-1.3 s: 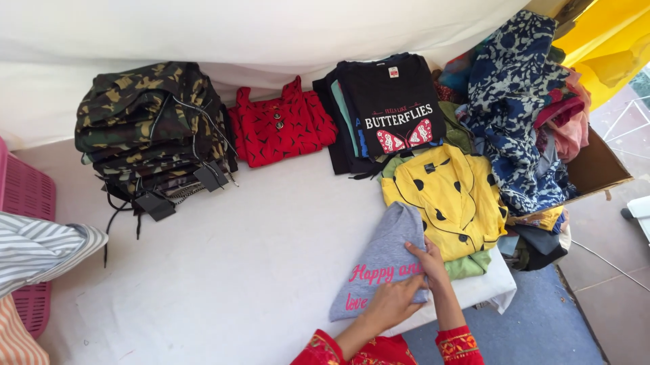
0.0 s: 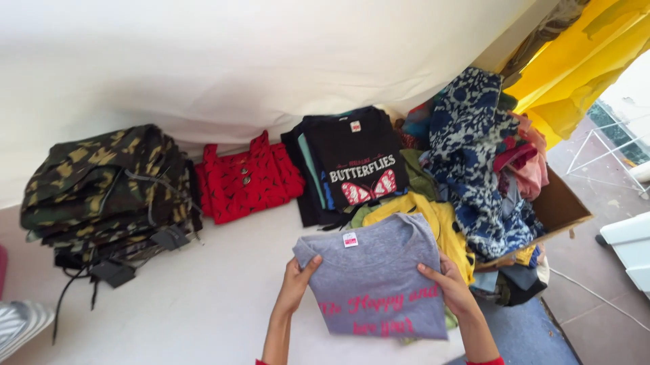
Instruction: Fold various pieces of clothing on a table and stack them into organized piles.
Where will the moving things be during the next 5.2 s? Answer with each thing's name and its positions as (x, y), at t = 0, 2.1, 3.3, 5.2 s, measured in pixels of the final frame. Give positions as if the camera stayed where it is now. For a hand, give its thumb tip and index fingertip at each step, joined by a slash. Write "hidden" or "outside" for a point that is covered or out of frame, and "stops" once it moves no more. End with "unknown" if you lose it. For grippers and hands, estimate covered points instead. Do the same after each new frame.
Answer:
grey T-shirt with pink lettering: (376, 279) (359, 170) stops
grey shorts with pink trim: (510, 193) (510, 193) (497, 197) outside
right hand: (422, 267)/(419, 250) outside (488, 214)/(489, 206) outside

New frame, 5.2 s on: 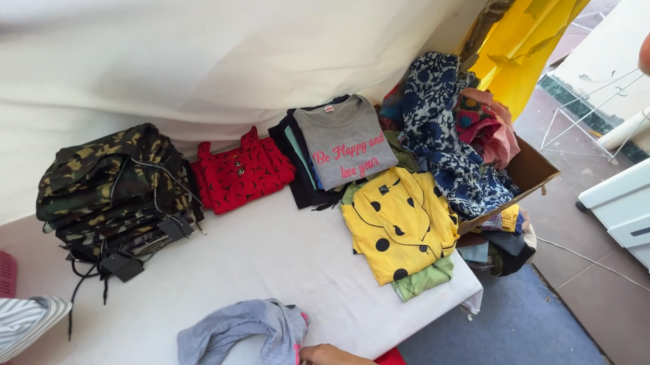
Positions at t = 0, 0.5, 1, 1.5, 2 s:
grey shorts with pink trim: (247, 330) (285, 298) (258, 273) (277, 278) (290, 253)
right hand: (306, 364)/(299, 363) (353, 256)/(344, 261) (369, 231)/(362, 236) (359, 272)/(360, 267) (371, 223)/(375, 218)

